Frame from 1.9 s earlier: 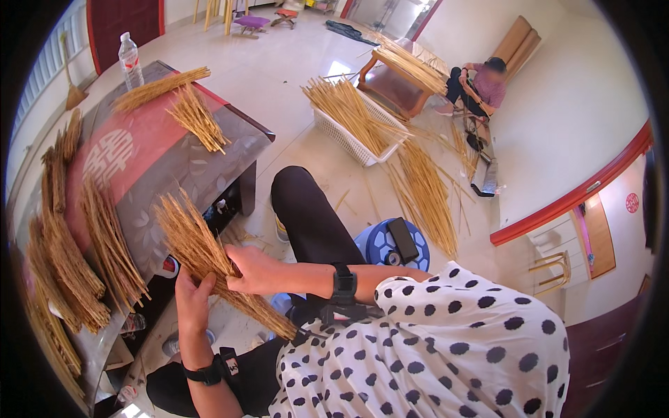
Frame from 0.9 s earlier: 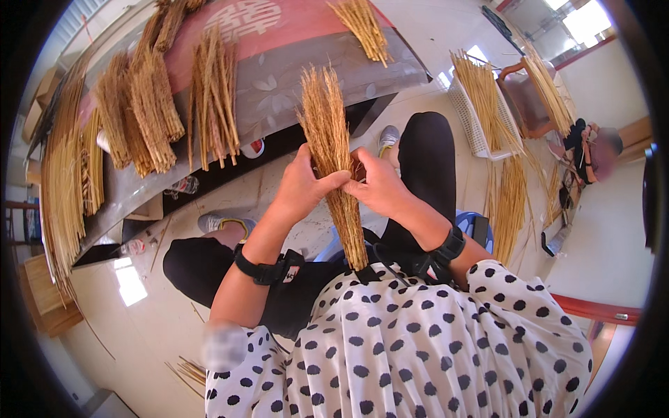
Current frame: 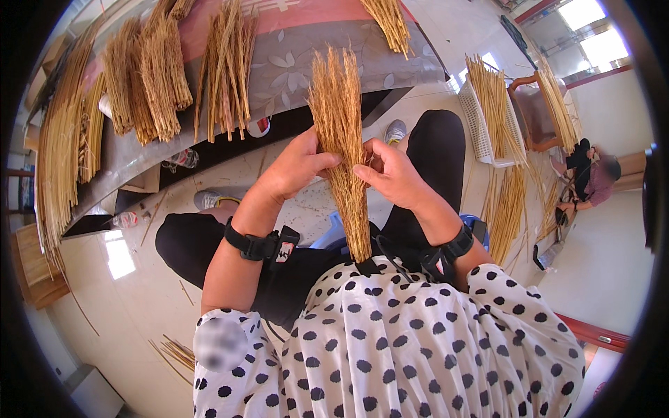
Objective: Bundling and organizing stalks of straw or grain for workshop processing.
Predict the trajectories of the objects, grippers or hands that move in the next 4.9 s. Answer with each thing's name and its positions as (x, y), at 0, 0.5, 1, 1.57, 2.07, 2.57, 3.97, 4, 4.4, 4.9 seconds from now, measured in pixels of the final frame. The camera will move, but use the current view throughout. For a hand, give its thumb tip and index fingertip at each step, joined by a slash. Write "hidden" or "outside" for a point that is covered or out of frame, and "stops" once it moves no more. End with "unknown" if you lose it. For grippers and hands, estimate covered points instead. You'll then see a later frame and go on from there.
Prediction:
left hand: (339, 159)/(348, 136) (346, 151)/(337, 130) (336, 154)/(345, 138) (340, 153)/(347, 135) (344, 148)/(324, 125) (335, 145)/(340, 122) (343, 153)/(343, 124) (342, 153)/(345, 124) (342, 157)/(349, 124) (348, 154)/(338, 125)

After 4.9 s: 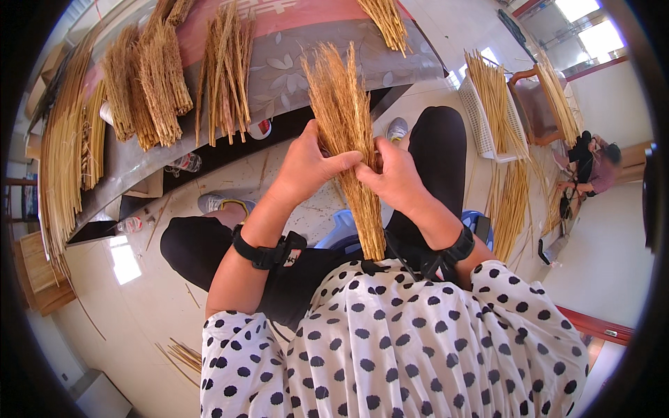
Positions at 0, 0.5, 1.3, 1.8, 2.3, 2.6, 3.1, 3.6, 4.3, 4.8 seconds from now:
left hand: (349, 154)/(337, 124) (344, 157)/(346, 128) (342, 150)/(329, 116) (339, 145)/(341, 135) (344, 152)/(341, 142) (341, 154)/(337, 148) (315, 125)/(312, 125) (349, 153)/(354, 138) (348, 154)/(354, 134) (345, 148)/(334, 122)
right hand: (355, 165)/(366, 151) (357, 163)/(357, 149) (355, 167)/(351, 159) (355, 167)/(356, 155) (355, 166)/(356, 149) (353, 169)/(356, 151) (362, 164)/(360, 149) (360, 164)/(357, 149) (355, 168)/(353, 153) (357, 164)/(358, 145)

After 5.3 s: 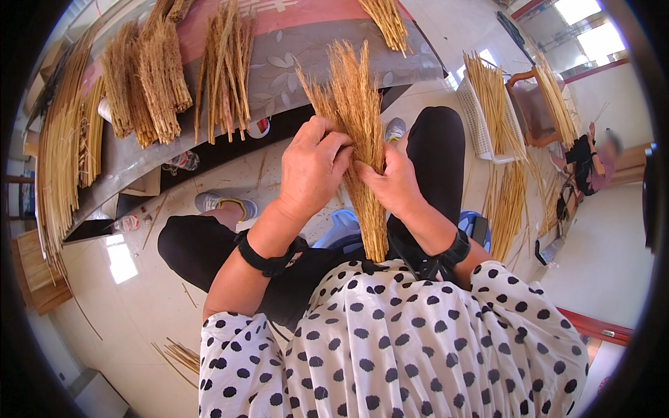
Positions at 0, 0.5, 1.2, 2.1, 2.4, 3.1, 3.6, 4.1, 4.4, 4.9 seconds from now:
bundle of golden straw stalks: (362, 149) (360, 151) (353, 152) (353, 149) (350, 149) (347, 151) (358, 149) (354, 149) (353, 149) (345, 150)
left hand: (346, 153)/(345, 141) (347, 158)/(343, 149) (339, 157)/(333, 151) (336, 138)/(338, 120) (329, 129)/(334, 121) (312, 118)/(322, 115) (336, 128)/(341, 128) (344, 141)/(349, 128) (344, 140)/(344, 127) (339, 148)/(345, 129)
right hand: (357, 164)/(360, 143) (357, 164)/(361, 144) (349, 169)/(353, 147) (352, 169)/(354, 146) (351, 171)/(352, 148) (348, 174)/(350, 152) (360, 165)/(358, 145) (357, 163)/(360, 144) (356, 162)/(359, 146) (353, 163)/(353, 146)

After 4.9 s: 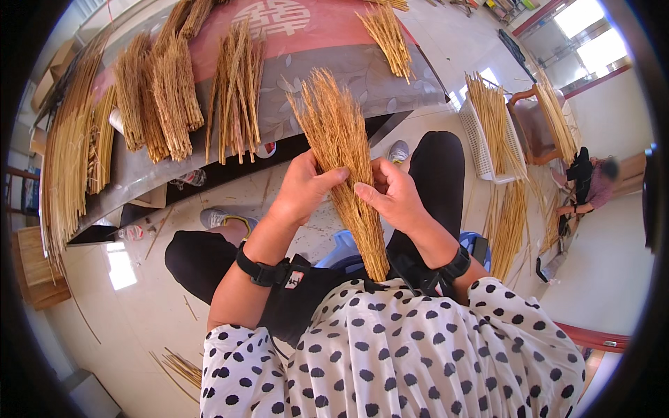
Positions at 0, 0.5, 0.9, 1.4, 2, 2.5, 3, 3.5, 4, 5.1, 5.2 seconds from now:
left hand: (344, 172)/(350, 154) (343, 174)/(349, 153) (347, 170)/(346, 151) (335, 158)/(327, 140) (330, 154)/(333, 151) (331, 150)/(329, 151) (334, 152)/(337, 149) (334, 155)/(339, 151) (333, 157)/(338, 157) (320, 154)/(320, 151) (320, 156)/(321, 150)

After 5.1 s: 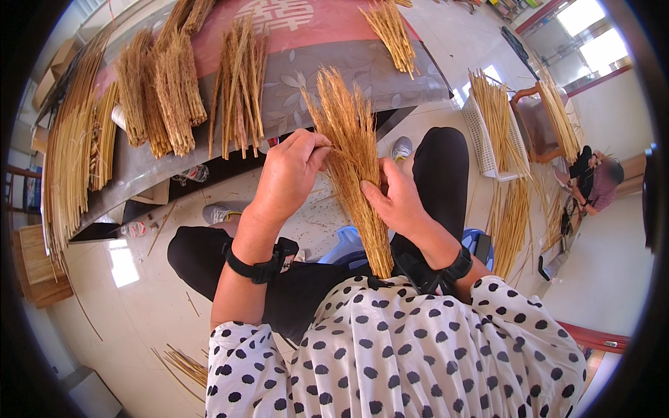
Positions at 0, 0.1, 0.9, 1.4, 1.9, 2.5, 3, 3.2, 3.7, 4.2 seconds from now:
bundle of golden straw stalks: (359, 172) (359, 172) (365, 172) (368, 170) (363, 170) (361, 172) (358, 172) (357, 168) (348, 160) (375, 138)
left hand: (324, 149)/(324, 146) (324, 151)/(325, 145) (303, 144)/(305, 142) (338, 163)/(332, 160) (354, 169)/(356, 157) (351, 166)/(354, 155) (350, 163)/(354, 154) (348, 158)/(352, 146) (332, 143)/(338, 131) (356, 170)/(357, 160)
right hand: (364, 185)/(371, 170) (364, 184)/(372, 168) (373, 183)/(378, 169) (373, 180)/(377, 167) (367, 181)/(373, 167) (366, 181)/(372, 169) (371, 175)/(368, 167) (373, 170)/(368, 164) (368, 192)/(354, 175) (371, 191)/(364, 177)

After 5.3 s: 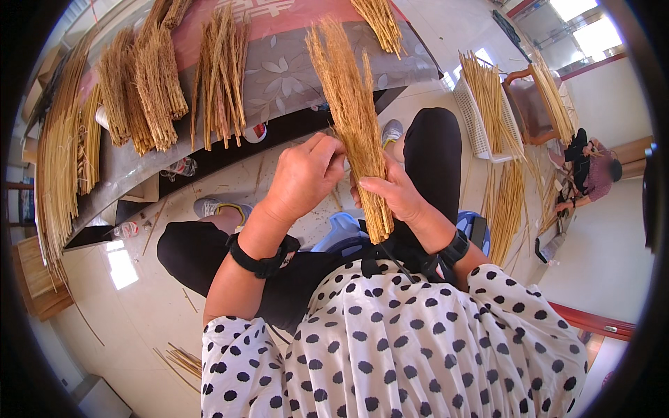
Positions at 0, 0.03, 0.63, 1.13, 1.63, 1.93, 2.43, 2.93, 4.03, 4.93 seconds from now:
left hand: (336, 158)/(338, 150) (336, 157)/(338, 150) (319, 142)/(315, 135) (326, 151)/(326, 147) (347, 169)/(357, 155) (342, 175)/(351, 161) (339, 163)/(344, 156) (339, 156)/(337, 147) (352, 156)/(351, 151) (346, 164)/(352, 146)
right hand: (361, 180)/(354, 154) (361, 180)/(355, 154) (360, 190)/(352, 162) (367, 178)/(366, 139) (354, 181)/(357, 141) (352, 183)/(357, 149) (353, 178)/(353, 146) (354, 171)/(353, 134) (378, 172)/(350, 159) (362, 173)/(347, 151)

